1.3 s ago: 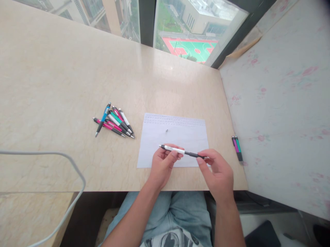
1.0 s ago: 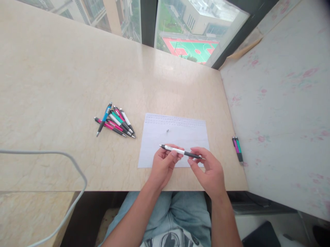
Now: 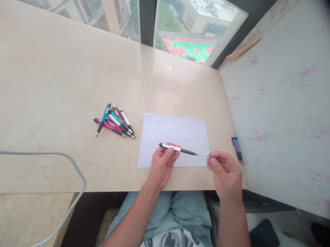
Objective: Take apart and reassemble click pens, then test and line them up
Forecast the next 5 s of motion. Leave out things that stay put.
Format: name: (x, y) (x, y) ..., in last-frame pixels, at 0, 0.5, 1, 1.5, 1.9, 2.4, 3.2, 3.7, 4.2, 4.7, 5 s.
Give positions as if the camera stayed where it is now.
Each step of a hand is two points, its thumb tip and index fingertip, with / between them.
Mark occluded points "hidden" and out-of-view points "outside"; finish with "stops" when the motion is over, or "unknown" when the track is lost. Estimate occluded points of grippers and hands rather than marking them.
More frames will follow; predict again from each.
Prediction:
white click pen: (178, 149) (180, 150) (179, 149) (183, 153) (180, 149) (180, 149) (203, 148) (211, 146) (214, 144) stops
silver pen tip cone: (210, 157) (201, 155) (200, 155) hidden hidden hidden hidden hidden hidden hidden hidden
left hand: (173, 148)/(174, 147) (176, 149)/(175, 147) (177, 149)/(177, 147) (183, 153)/(182, 151) (177, 149)/(177, 147) (177, 149)/(177, 147) (182, 152)/(183, 148) (177, 149)/(180, 149) stops
right hand: (211, 159)/(211, 155) (202, 159)/(201, 156) (200, 158)/(199, 155) (205, 153)/(204, 150) (197, 157)/(198, 155) (199, 155)/(199, 161) (197, 155)/(218, 137) (207, 150)/(228, 137) (209, 147)/(234, 135) stops

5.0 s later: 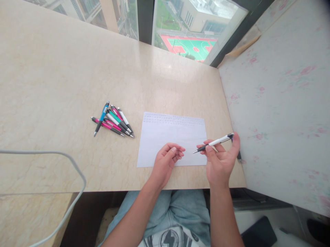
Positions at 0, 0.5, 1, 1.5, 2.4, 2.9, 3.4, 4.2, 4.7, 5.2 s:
white click pen: (213, 143) (221, 146) (214, 128) (215, 129) (213, 128) (213, 128) (213, 128) (219, 131) (217, 144) (218, 143)
left hand: (177, 148)/(180, 149) (177, 148)/(179, 149) (179, 149)/(180, 149) (173, 146)/(172, 135) (173, 144)/(170, 133) (174, 145)/(170, 134) (174, 145)/(170, 133) (174, 145)/(169, 134) (174, 145)/(176, 142) (174, 145)/(176, 142)
right hand: (209, 146)/(234, 134) (208, 142)/(211, 145) (206, 119)/(202, 127) (208, 120)/(202, 125) (202, 121)/(200, 128) (203, 120)/(202, 128) (204, 121)/(202, 128) (215, 121)/(208, 124) (223, 134)/(223, 128) (222, 133)/(218, 129)

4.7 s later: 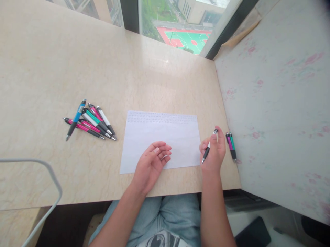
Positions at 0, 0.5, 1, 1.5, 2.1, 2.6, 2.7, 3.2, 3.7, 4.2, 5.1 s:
white click pen: (209, 145) (210, 145) (206, 146) (207, 147) (216, 145) (212, 144) (212, 143) (227, 146) stops
left hand: (160, 149)/(163, 145) (160, 149)/(163, 145) (160, 149)/(163, 145) (160, 149)/(163, 145) (160, 149)/(163, 145) (160, 150)/(163, 145) (160, 150)/(163, 145) (160, 149)/(162, 145) (160, 150)/(162, 145) (160, 150)/(163, 145) (71, 137)/(62, 133)
right hand: (215, 135)/(216, 127) (214, 134)/(211, 129) (210, 134)/(210, 128) (214, 134)/(207, 131) (216, 147)/(218, 143) (215, 148)/(215, 146) (214, 149)/(213, 147) (229, 150)/(228, 148) (231, 151)/(230, 149) (219, 151)/(217, 147) (194, 154)/(192, 153)

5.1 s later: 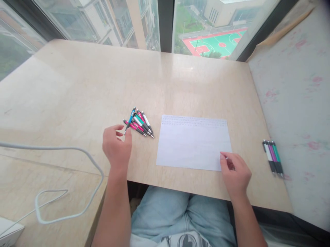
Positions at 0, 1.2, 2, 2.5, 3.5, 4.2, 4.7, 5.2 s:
blue click pen: (129, 121) (191, 152) (200, 156) (196, 152) (195, 152) (181, 146) (174, 143) (175, 144)
silver pen tip cone: hidden hidden hidden (233, 163) (234, 157) (225, 148) (192, 129) (191, 130)
left hand: (129, 131)/(125, 127) (202, 157)/(200, 153) (200, 157)/(199, 155) (194, 150)/(194, 151) (194, 151)/(196, 150) (178, 144)/(180, 144) (174, 143)/(176, 142) (174, 143)/(176, 143)
right hand: (224, 156)/(221, 155) (211, 158)/(204, 156) (221, 156)/(216, 170) (215, 158)/(213, 166) (216, 157)/(213, 157) (216, 151)/(209, 153) (194, 132)/(193, 134) (195, 134)/(191, 132)

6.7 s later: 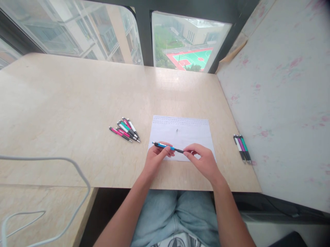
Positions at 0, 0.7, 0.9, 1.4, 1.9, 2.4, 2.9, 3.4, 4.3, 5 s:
black rubber pen grip: (180, 151) (180, 128) (177, 128) stops
left hand: (170, 147)/(171, 147) (166, 143)/(168, 143) (165, 143)/(167, 143) (166, 144)/(168, 144) (164, 145)/(167, 144) (166, 146)/(169, 145) (168, 148)/(171, 147) (168, 147)/(170, 147) (170, 149)/(173, 148) (171, 150)/(173, 149)
right hand: (186, 153)/(184, 153) (181, 131)/(181, 130) (182, 130)/(179, 130) (188, 146)/(187, 139) (186, 144)/(187, 138) (182, 148)/(178, 146) (181, 151)/(179, 157) (182, 149)/(180, 158) (182, 153)/(181, 153) (184, 150)/(182, 161)

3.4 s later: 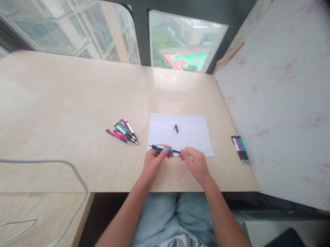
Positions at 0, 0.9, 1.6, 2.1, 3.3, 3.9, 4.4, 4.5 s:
blue click pen: (166, 149) (168, 150) (168, 150) (168, 150) (157, 144) (155, 144) stops
black lower pen barrel: hidden hidden hidden (178, 153) (187, 151) (188, 147) (185, 130) (182, 128)
left hand: (168, 149)/(170, 149) (170, 151)/(172, 150) (171, 152)/(173, 151) (172, 152)/(173, 151) (159, 145)/(162, 145) (156, 144)/(160, 144) stops
right hand: (182, 151)/(180, 159) (182, 155)/(181, 155) (184, 152)/(182, 163) (184, 154)/(183, 159) (189, 153)/(183, 150) (194, 150)/(187, 148) (186, 131)/(183, 128) (182, 130)/(181, 127)

